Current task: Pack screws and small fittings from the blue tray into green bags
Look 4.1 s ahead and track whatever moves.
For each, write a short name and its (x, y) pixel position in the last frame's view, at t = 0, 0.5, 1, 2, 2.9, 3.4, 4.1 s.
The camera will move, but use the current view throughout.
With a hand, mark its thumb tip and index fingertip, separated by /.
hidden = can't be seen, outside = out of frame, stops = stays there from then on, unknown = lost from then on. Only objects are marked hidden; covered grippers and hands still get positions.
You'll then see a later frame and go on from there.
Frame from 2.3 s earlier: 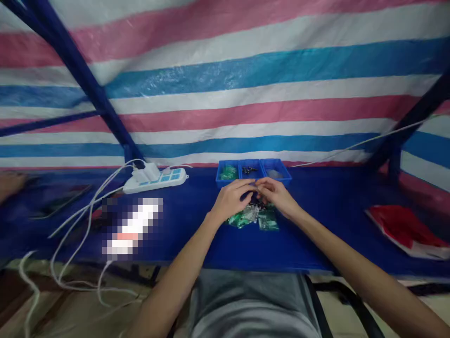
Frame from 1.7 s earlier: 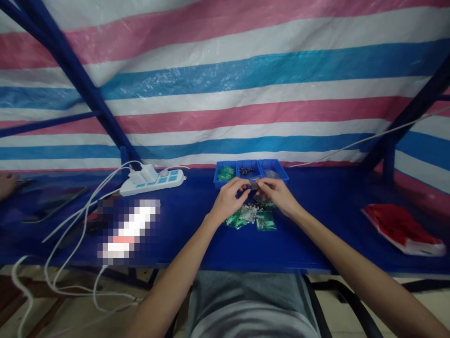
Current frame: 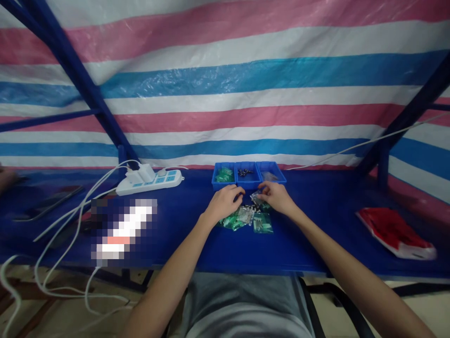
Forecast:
small clear plastic bag: (257, 197) (252, 192) (248, 192) (249, 191) stops
left hand: (241, 196)/(245, 195) (249, 200)/(253, 184) (249, 199)/(252, 187) (249, 198)/(247, 183) (245, 189)/(247, 189) (243, 188)/(244, 183) (249, 194)/(251, 183)
right hand: (258, 197)/(258, 191) (255, 187)/(257, 189) (251, 189)/(254, 192) (253, 188)/(254, 184) (251, 191)/(249, 186) (248, 194)/(249, 201) (251, 190)/(251, 191)

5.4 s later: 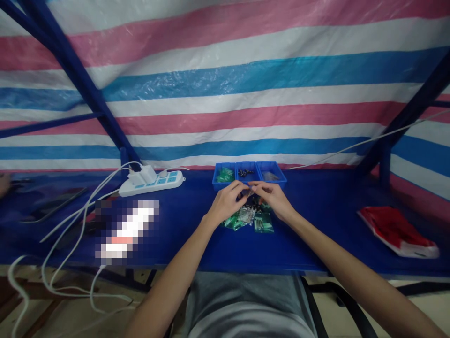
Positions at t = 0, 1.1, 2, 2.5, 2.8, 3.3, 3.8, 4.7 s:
small clear plastic bag: (250, 189) (248, 187) (251, 186) (249, 191) (250, 191) (249, 188) (269, 173) (269, 176)
left hand: (248, 195)/(251, 191) (245, 189)/(246, 177) (249, 194)/(249, 180) (246, 191)/(250, 185) (252, 199)/(253, 186) (248, 190)/(246, 193) stops
right hand: (253, 188)/(253, 195) (253, 189)/(253, 183) (255, 187)/(258, 183) (250, 191)/(251, 191) (252, 188)/(254, 183) (252, 189)/(251, 194) (276, 170)/(278, 169) (268, 179)/(268, 178)

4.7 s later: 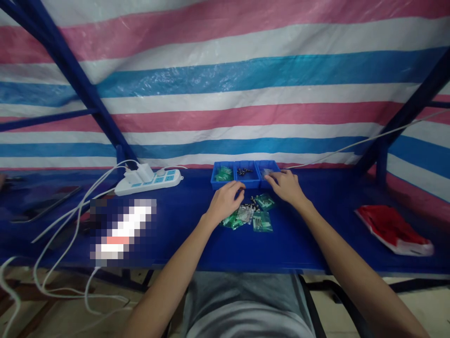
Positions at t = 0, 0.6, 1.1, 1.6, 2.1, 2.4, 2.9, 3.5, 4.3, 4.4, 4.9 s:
small green parts bag: (264, 202) (264, 202) (263, 200) (252, 193) (248, 188) (247, 187) (247, 188) (247, 186) (245, 184) (246, 184) (249, 187)
left hand: (243, 191)/(246, 189) (240, 188)/(245, 187) (241, 191)/(244, 189) (243, 197)/(250, 185) (246, 191)/(244, 190) (245, 190)/(242, 192) (246, 190)/(241, 194) (240, 193)/(246, 176) (244, 188)/(242, 178) (245, 190)/(242, 174) (243, 191)/(247, 184)
right hand: (266, 178)/(267, 177) (261, 200)/(265, 194) (264, 196)/(264, 193) (254, 187)/(256, 184) (255, 186)/(251, 184) (257, 192)/(249, 187) (252, 188)/(250, 188) (252, 185)/(254, 188) (250, 187)/(252, 195) (252, 185)/(254, 193) (255, 183)/(253, 181)

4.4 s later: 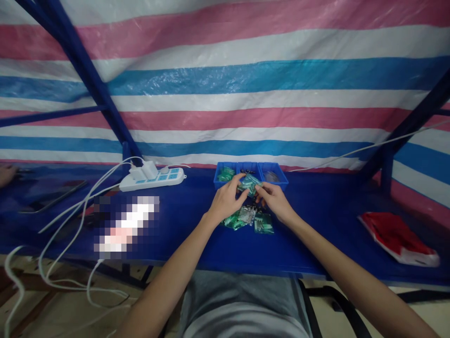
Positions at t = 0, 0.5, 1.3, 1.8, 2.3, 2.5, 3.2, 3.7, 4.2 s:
small green parts bag: (249, 185) (252, 188) (253, 186) (247, 182) (253, 188) (250, 183) (245, 178) (226, 173) (226, 174)
left hand: (247, 191)/(245, 175) (246, 191)/(250, 185) (252, 199)/(253, 179) (247, 191)/(246, 172) (246, 190)/(249, 182) (248, 193)/(249, 175) (242, 183)/(244, 178) (222, 175)/(219, 169) (241, 185)/(245, 181)
right hand: (255, 186)/(256, 195) (258, 184)/(256, 182) (255, 188)/(260, 194) (255, 188)/(252, 184) (252, 194)/(248, 187) (253, 189)/(252, 197) (253, 192)/(248, 181) (258, 194)/(254, 193) (267, 194)/(260, 193)

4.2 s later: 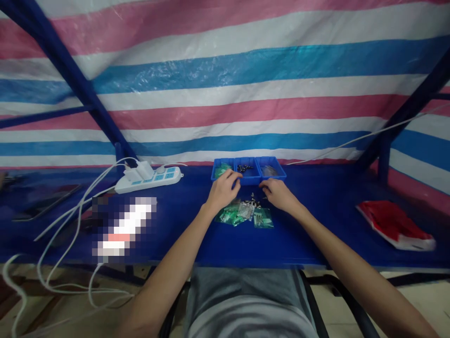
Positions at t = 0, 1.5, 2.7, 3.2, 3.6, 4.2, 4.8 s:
left hand: (238, 181)/(243, 178) (246, 191)/(247, 188) (247, 188)/(245, 188) (250, 192)/(246, 192) stops
right hand: (265, 189)/(258, 188) (254, 187)/(253, 188) (253, 189)/(249, 188) (251, 188)/(250, 192) (252, 188)/(251, 195) (251, 188)/(252, 196) (251, 188)/(249, 191)

